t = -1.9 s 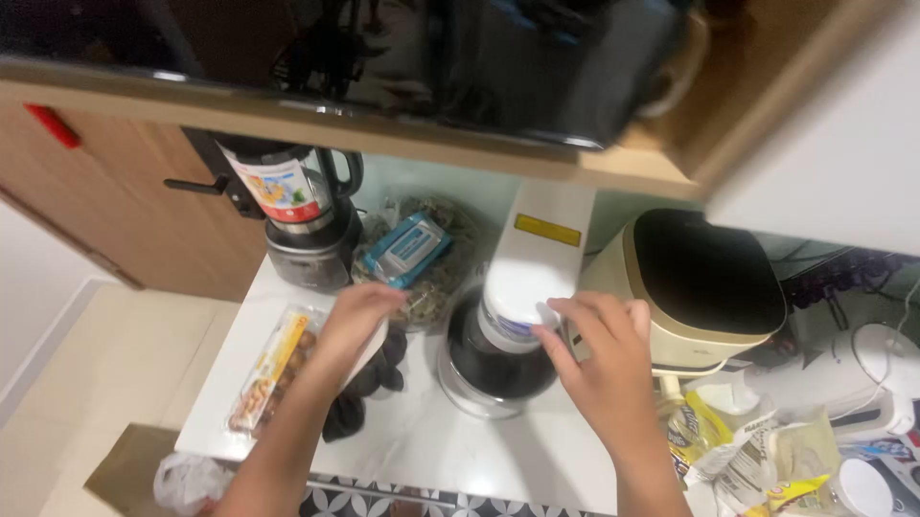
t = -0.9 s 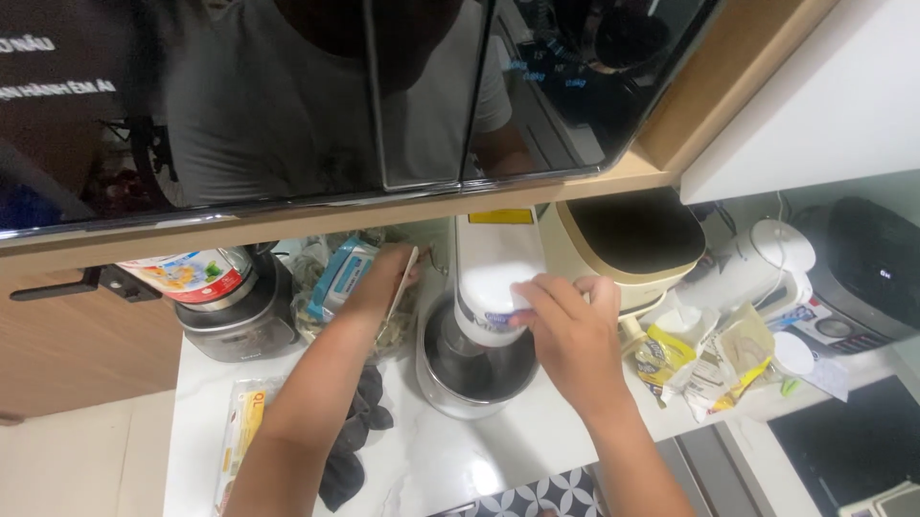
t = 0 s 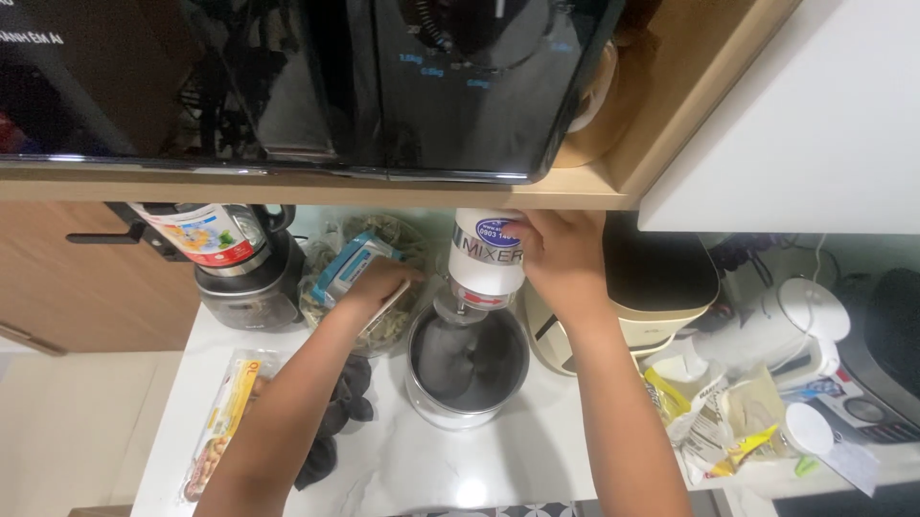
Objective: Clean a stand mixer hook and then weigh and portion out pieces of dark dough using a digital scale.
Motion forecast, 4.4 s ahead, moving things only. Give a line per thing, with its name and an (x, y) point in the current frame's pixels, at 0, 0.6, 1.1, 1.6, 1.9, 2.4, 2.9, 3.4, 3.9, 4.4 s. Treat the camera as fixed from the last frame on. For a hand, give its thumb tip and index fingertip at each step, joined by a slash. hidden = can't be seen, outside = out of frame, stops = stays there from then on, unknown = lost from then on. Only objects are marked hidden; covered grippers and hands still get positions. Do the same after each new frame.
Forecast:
white stand mixer: (489, 256) (529, 251) (516, 253) (518, 239) (503, 230) (503, 235) (525, 254) (518, 245) (505, 223) (502, 235)
white plastic dough scraper: (388, 304) (371, 456) (389, 465) (413, 476) (430, 484) (421, 459) (416, 474) (400, 486) (379, 477) hidden
dark grey cloth: (339, 412) (339, 412) (339, 412) (349, 387) (445, 383) (453, 386) (455, 389) (435, 399) (435, 393) (315, 384)
left hand: (419, 274)/(421, 279) (376, 402)/(368, 419) (423, 394)/(421, 392) (355, 415)/(344, 388) (483, 430)/(468, 382) (482, 420)/(479, 399) (481, 434)/(480, 399) (466, 450)/(461, 412) (455, 441)/(455, 408) (350, 398)/(304, 372)
right hand: (521, 228)/(514, 204) (534, 229)/(525, 207) (530, 232)/(522, 209) (531, 206)/(525, 187) (518, 205)/(509, 182) (523, 203)/(518, 181) (535, 230)/(523, 204) (527, 224)/(526, 211) (528, 187)/(527, 173) (477, 336)/(486, 315)

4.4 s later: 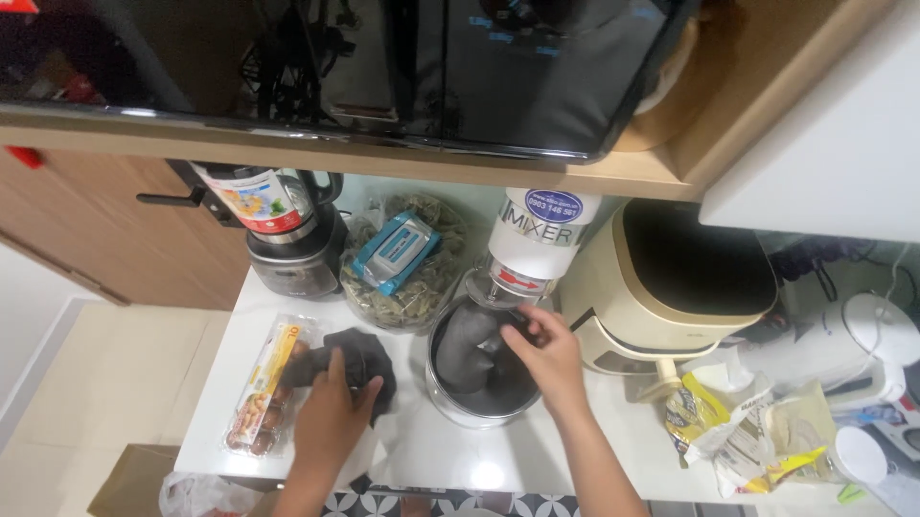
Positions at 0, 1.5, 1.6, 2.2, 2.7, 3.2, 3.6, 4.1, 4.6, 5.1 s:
white plastic dough scraper: hidden (371, 491) (368, 493) (371, 503) (388, 494) (378, 484) (373, 483) (390, 406) (490, 341) (483, 340)
metal dough hook: (492, 296) (501, 303) (503, 302) (503, 300) (493, 299) (491, 300) (485, 309) (505, 326) (518, 356) (499, 387)
dark grey cloth: (345, 365) (362, 375) (364, 377) (368, 378) (338, 384) stops
left hand: (377, 382)/(336, 353) (387, 426)/(375, 436) (384, 430)/(371, 440) (383, 442)/(369, 454) (386, 450)/(388, 475) (386, 493)/(390, 478) (380, 491)/(382, 473) (404, 423)/(384, 396) (486, 361)/(478, 352) (488, 351)/(475, 342)
right hand: (506, 332)/(517, 313) (476, 299)/(527, 304) (474, 299)/(511, 288) (480, 305)/(522, 294) (467, 294)/(516, 282) (466, 302)/(503, 283) (461, 321)/(492, 299) (495, 350)/(507, 314) (515, 383)/(526, 329) (517, 423)/(494, 360)

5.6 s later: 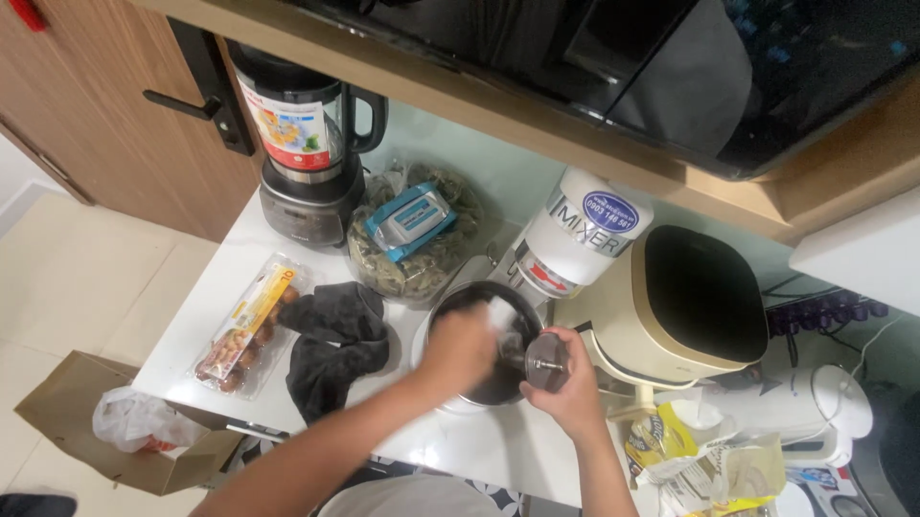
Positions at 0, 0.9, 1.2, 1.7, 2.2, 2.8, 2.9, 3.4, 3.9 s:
white plastic dough scraper: (499, 314) (483, 330) (493, 341) (495, 344) (494, 337) (475, 328) (471, 305) (514, 344) (516, 342)
metal dough hook: (540, 360) (536, 349) (529, 348) (528, 347) (530, 379) (530, 372) (534, 358) (549, 330) (544, 337)
left hand: (489, 325)/(479, 322) (493, 316)/(486, 311) (495, 331)/(487, 328) (491, 341)/(479, 334) (494, 327)/(485, 318) (484, 326)/(469, 326) (468, 296)/(463, 294) (505, 346)/(488, 334) (513, 343)/(497, 337)
right hand: (522, 386)/(544, 335) (563, 372)/(527, 359) (556, 374)/(523, 371) (551, 375)/(524, 370) (548, 413)/(511, 353) (551, 405)/(517, 348) (532, 390)/(535, 333) (530, 317)/(552, 330) (534, 314)/(545, 343)

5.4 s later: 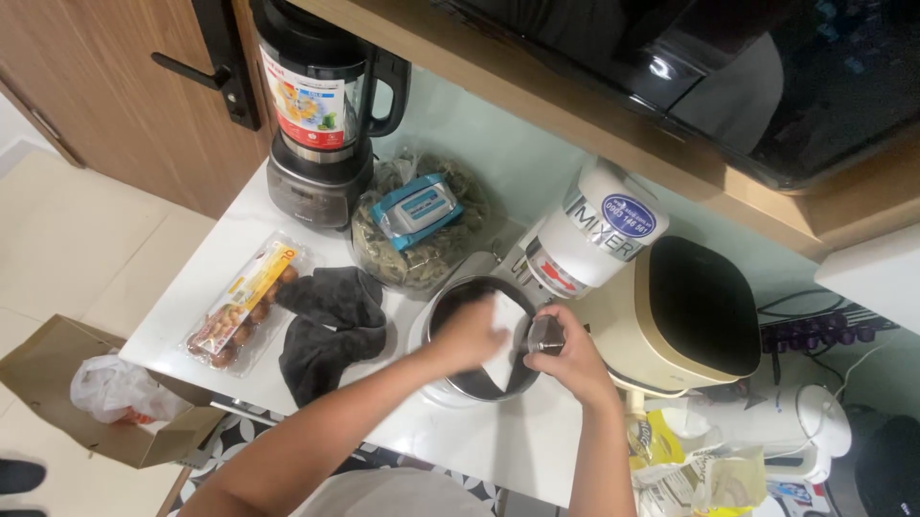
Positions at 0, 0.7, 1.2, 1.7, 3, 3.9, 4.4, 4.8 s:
white plastic dough scraper: (505, 339) (502, 336) (517, 324) (491, 301) (496, 338) (508, 310) (484, 315) (511, 311)
metal dough hook: (542, 337) (538, 353) (546, 341) (536, 321) (525, 316) (545, 346) (539, 359) (542, 351)
dark dough: (482, 378) (482, 378) (482, 378) (482, 378) (482, 378) (482, 378) (482, 378) (557, 346)
left hand: (495, 328)/(484, 306) (499, 333)/(492, 314) (505, 329)/(491, 312) (478, 323)/(466, 303) (485, 355)/(490, 347) (509, 334)/(497, 320) (480, 318)/(471, 298) (484, 303)/(495, 299)
right hand: (528, 361)/(537, 318) (530, 379)/(528, 339) (536, 372)/(538, 330) (526, 340)/(533, 303) (509, 291)/(523, 300) (552, 312)/(537, 329) (540, 323)/(533, 333) (540, 372)/(553, 350)

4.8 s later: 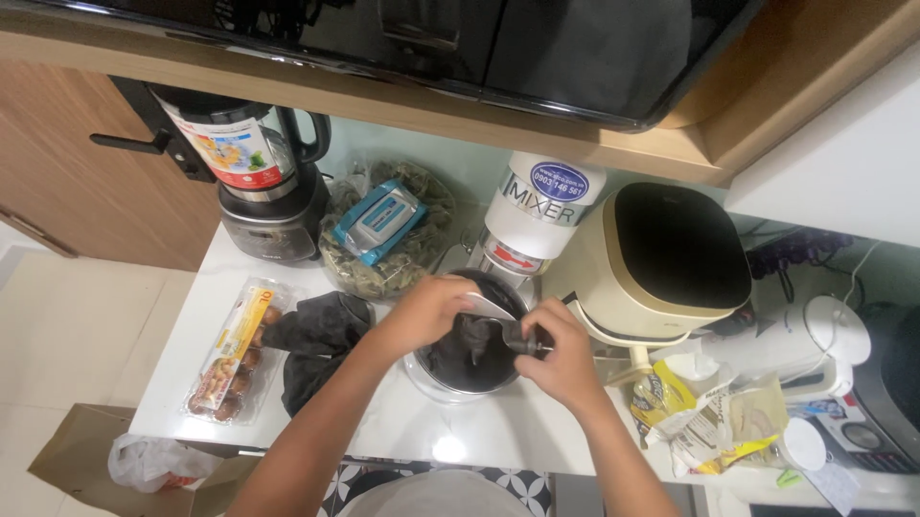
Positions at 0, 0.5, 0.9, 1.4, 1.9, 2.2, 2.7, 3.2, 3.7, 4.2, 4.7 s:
white plastic dough scraper: (486, 306) (476, 309) (462, 308) (462, 317) (473, 356) (460, 342) (414, 332) (447, 393) (406, 356) (417, 352) (443, 360)
metal dough hook: (520, 339) (515, 337) (524, 336) (529, 333) (527, 324) (538, 324) (518, 351) (532, 372) (590, 368) (574, 383) (521, 348)
dark dough: (473, 342) (482, 336) (481, 337) (469, 341) (455, 319) (483, 346) (495, 334) (483, 345) (476, 351) (468, 322) (468, 322)
left hand: (458, 304)/(468, 297) (448, 309)/(464, 307) (445, 304)/(455, 302) (450, 312)/(454, 308) (457, 360)/(463, 346) (432, 351)/(450, 345) (407, 322)/(403, 307) (531, 336)/(542, 323) (448, 339)/(469, 333) (439, 290)/(422, 308) (450, 347)/(450, 343)
right hand: (523, 360)/(531, 336) (537, 369)/(541, 343) (549, 369)/(551, 343) (552, 365)/(554, 339) (528, 345)/(538, 330) (547, 359)/(558, 337) (537, 388)/(565, 333) (558, 401)/(574, 319) (646, 398)/(664, 345) (599, 371)/(562, 364) (556, 342)/(515, 337)

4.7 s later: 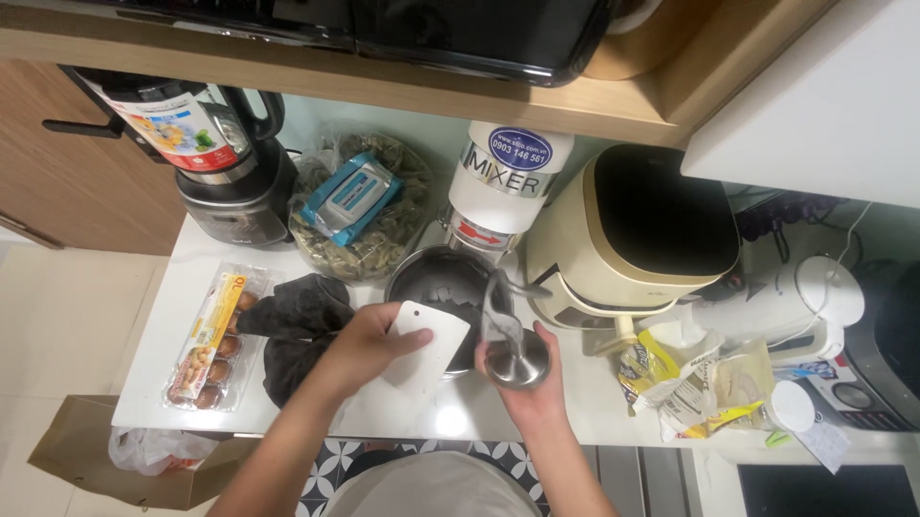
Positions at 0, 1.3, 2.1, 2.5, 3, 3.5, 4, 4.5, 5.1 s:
white plastic dough scraper: (424, 348) (471, 364) (473, 369) (470, 345) (487, 371) (463, 371) (511, 387) (514, 385) (497, 373)
metal dough hook: (506, 330) (563, 348) (578, 354) (632, 363) (579, 336) (527, 316) (525, 318) (523, 313) (528, 309)
left hand: (429, 335)/(432, 330) (469, 349)/(476, 336) (471, 342)/(485, 335) (471, 335)/(478, 317) (491, 350)/(495, 342) (470, 348)/(478, 342) (502, 360)/(519, 354) (505, 351)/(525, 341) (498, 349)/(515, 335)
right hand: (541, 322)/(500, 319) (532, 296)/(501, 301) (552, 310)/(531, 309) (603, 316)/(582, 317) (581, 316)/(546, 312) (559, 317)/(528, 316) (577, 323)/(543, 311) (583, 322)/(555, 309) (577, 320)/(547, 314)

